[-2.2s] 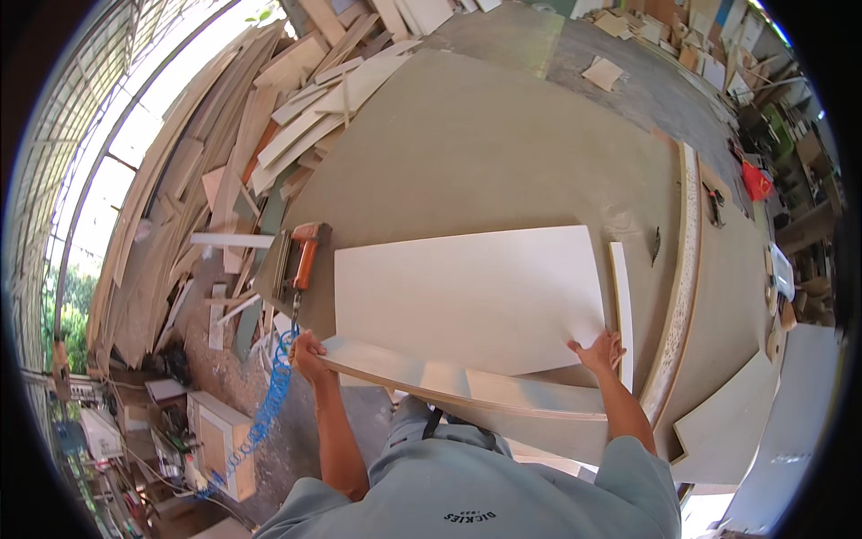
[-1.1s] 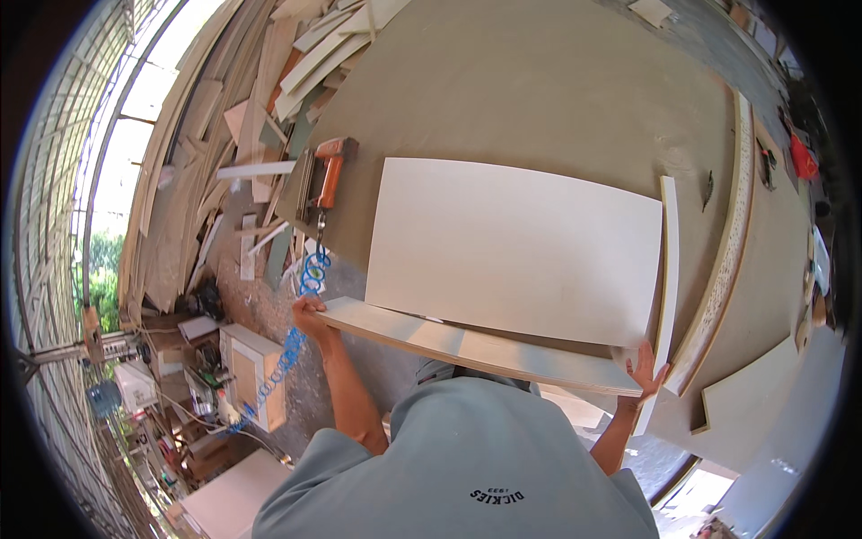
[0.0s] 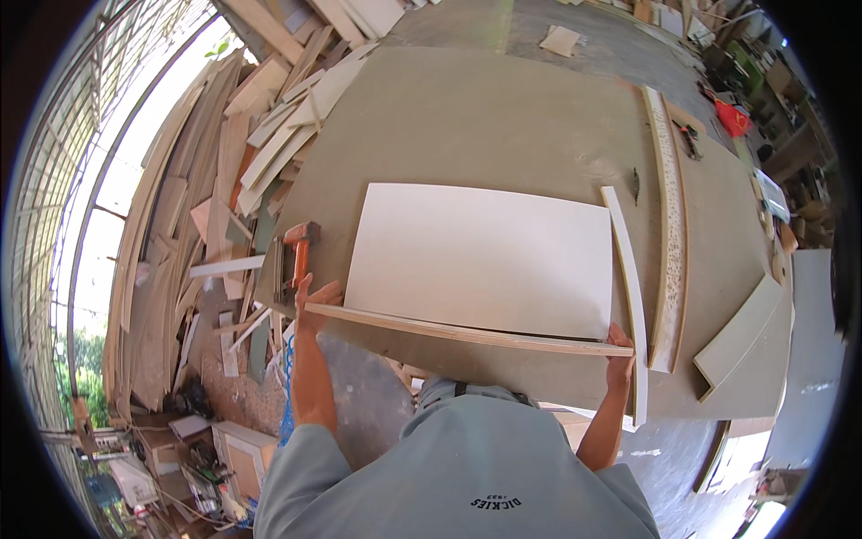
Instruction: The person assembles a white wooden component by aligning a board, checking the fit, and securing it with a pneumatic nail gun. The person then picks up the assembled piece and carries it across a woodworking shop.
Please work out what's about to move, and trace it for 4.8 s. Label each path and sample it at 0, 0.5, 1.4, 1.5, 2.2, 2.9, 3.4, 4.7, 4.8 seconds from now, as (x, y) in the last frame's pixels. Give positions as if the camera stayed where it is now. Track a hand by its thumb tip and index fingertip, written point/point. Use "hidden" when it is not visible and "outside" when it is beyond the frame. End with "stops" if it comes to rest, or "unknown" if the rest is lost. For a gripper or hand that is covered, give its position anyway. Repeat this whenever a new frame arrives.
wide white panel: (482, 259) (491, 254) (498, 256) (503, 258) (503, 254) (506, 253) (507, 248) (485, 284) (483, 283)
narrow white board: (469, 331) (476, 329) (484, 319) (488, 319) (488, 311) (488, 310) (485, 308) (463, 353) (463, 351)
left hand: (304, 275)/(338, 281) (305, 276)/(328, 273) (318, 268)/(317, 259) (316, 265)/(318, 257) (307, 257)/(311, 245) (305, 251)/(312, 244) (314, 246)/(317, 243) (303, 287)/(306, 276) (306, 293)/(304, 279)
right hand: (621, 337)/(615, 323) (637, 331)/(628, 319) (632, 309)/(630, 308) (637, 309)/(634, 307) (640, 301)/(630, 302) (649, 307)/(627, 304) (656, 304)/(636, 307) (631, 376)/(627, 372) (624, 381)/(626, 374)

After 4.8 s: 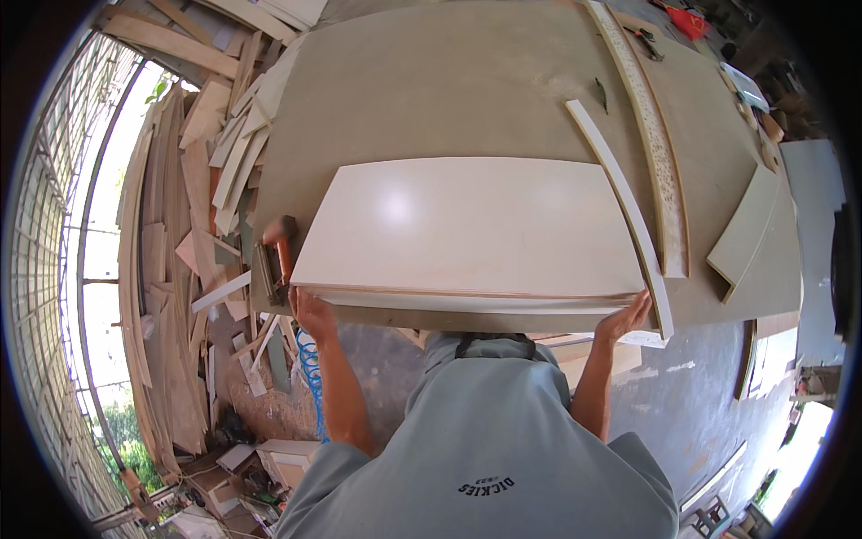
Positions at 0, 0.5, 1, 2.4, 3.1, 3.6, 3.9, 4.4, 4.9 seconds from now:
wide white panel: (466, 226) (480, 226) (478, 222) (479, 212) (477, 207) (491, 208) (497, 210) (502, 210) (505, 213)
narrow white board: (465, 302) (473, 300) (467, 295) (464, 284) (489, 286) (505, 287) (510, 284) stops
left hand: (296, 291)/(291, 278) (302, 285)/(296, 275) (304, 274)/(299, 270) (308, 263)/(305, 259) (514, 262)/(504, 218) (516, 261)/(507, 225) (513, 262)/(503, 226) stops
right hand: (640, 294)/(640, 285) (642, 290)/(644, 282) (642, 286)/(643, 280) (644, 251)/(642, 260) (640, 251)/(645, 257) (636, 264)/(635, 257) (632, 267)/(634, 254) (630, 268)/(632, 265) (630, 270)/(630, 277)

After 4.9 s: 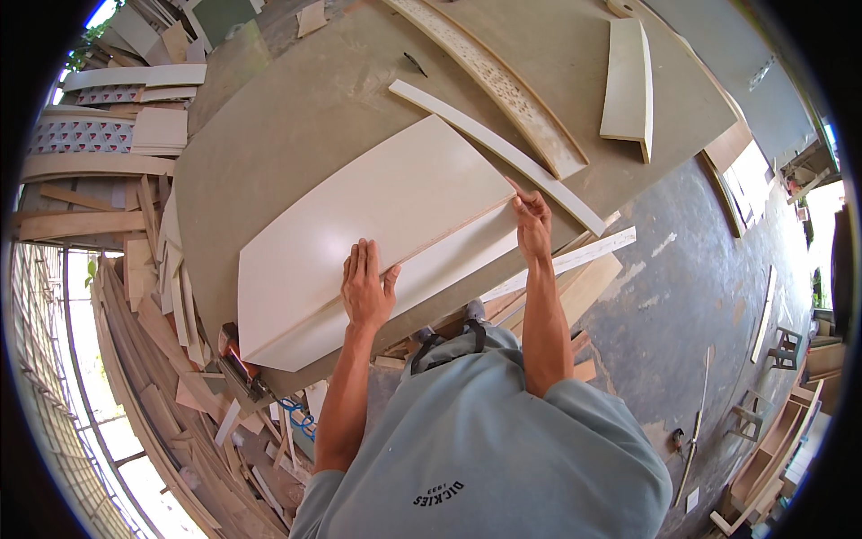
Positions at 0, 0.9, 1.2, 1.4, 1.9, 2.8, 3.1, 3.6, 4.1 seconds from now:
narrow white board: (411, 276) (409, 279) (405, 287) (371, 302) (376, 298) stops
left hand: (396, 265)/(371, 241) (397, 266)/(373, 243) (422, 258)/(399, 231) (461, 230)/(440, 199) stops
right hand: (515, 196)/(519, 202) (515, 198)/(510, 188) stops

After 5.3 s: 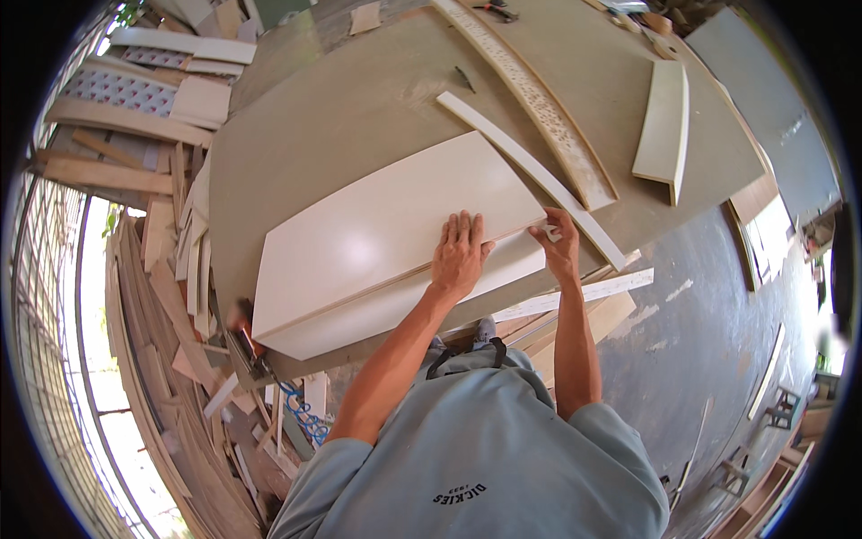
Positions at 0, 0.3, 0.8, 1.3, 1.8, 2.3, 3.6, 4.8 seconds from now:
wide white panel: (395, 226) (375, 231) (374, 230) (364, 248) (358, 249) (360, 242) (362, 238) (383, 235)
narrow white board: (404, 299) (397, 303) (398, 304) (386, 307) (404, 310) (392, 306) stops
orange pneumatic nail gun: (242, 336) (242, 336) (242, 336) (242, 336) (242, 336) (242, 336) (249, 342) (390, 218)
left hand: (491, 244)/(477, 216) (488, 245)/(475, 218) (492, 241)/(473, 216) (485, 265)/(471, 223) (393, 294)/(376, 265) (308, 303)/(314, 300) (260, 366)/(259, 366) (348, 282)/(337, 261)
right hand: (529, 229)/(542, 214) (516, 233)/(514, 213) (510, 232)/(508, 222) (490, 230)/(486, 218) (472, 221)/(482, 223) (408, 232)/(411, 212) (391, 260)/(386, 254) (388, 220)/(389, 223)

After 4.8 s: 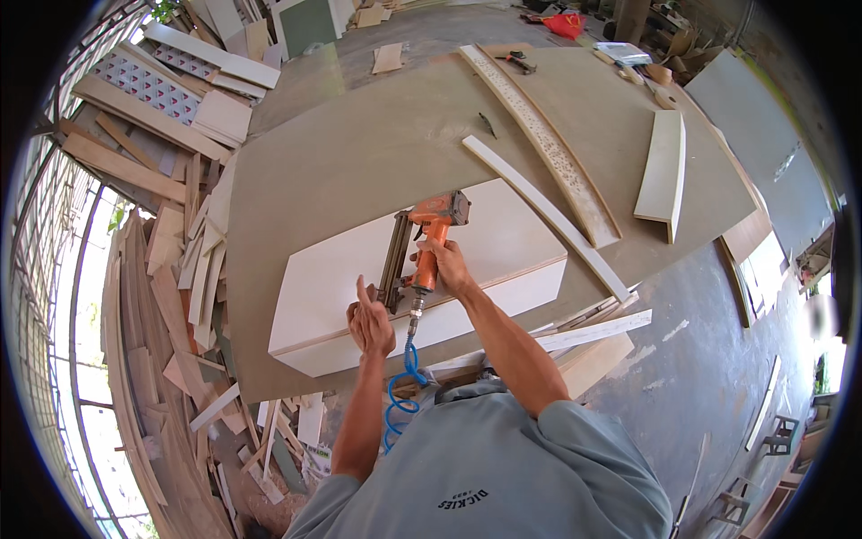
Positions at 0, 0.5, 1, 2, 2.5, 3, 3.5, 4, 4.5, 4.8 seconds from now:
wide white panel: (414, 259) (412, 262) (415, 261) (417, 262) (424, 249) (434, 242) (436, 242) (429, 244) stops
narrow white board: (438, 321) (438, 321) (438, 321) (411, 333) (444, 325) (465, 310) (462, 314) stops
orange pneumatic nail gun: (423, 243) (597, 234) (607, 242) (592, 258) stops
left hand: (378, 299)/(366, 280) (415, 316)/(393, 288) (489, 293)/(477, 265) (487, 292)/(479, 264) (473, 292)/(468, 262) (539, 265)/(545, 240) (538, 268)/(545, 256) stops
right hand: (422, 244)/(420, 248) (592, 236)/(589, 244) (592, 243)/(603, 253) (570, 257)/(560, 248) (544, 249)/(541, 250) (540, 250)/(538, 250) (544, 265)/(534, 263) (541, 269)/(534, 267) (547, 272)/(538, 268) (549, 274)/(537, 272)

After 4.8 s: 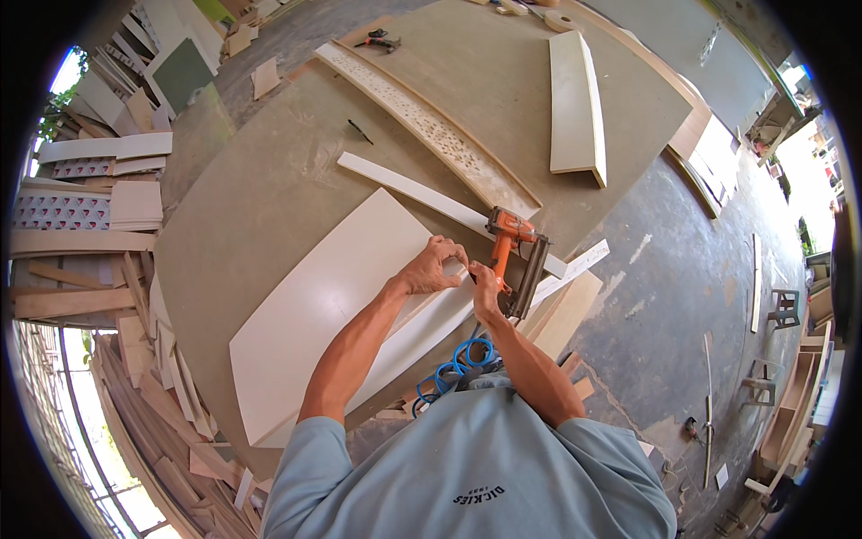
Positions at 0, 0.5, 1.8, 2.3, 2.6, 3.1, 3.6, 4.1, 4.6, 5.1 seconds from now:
wide white panel: (337, 296) (340, 294) (329, 312) stops
narrow white board: (396, 350) (401, 349) (409, 343) (416, 340) stops
orange pneumatic nail gun: (510, 248) (510, 248) (548, 168) (521, 244) (520, 261) (505, 266) stops
left hand: (457, 281)/(463, 268) (463, 281)/(468, 267) (464, 285)/(471, 264) (466, 281)/(471, 262) (466, 282)/(472, 262) (466, 282)/(475, 258) (467, 281)/(476, 257) (468, 282)/(478, 255) (468, 281)/(477, 259) (466, 283)/(478, 264)
right hand: (477, 266)/(464, 266) (481, 265)/(471, 268) (539, 191)/(535, 172) (531, 271)/(524, 264) (530, 296)/(522, 280) (518, 296)/(511, 286) stops

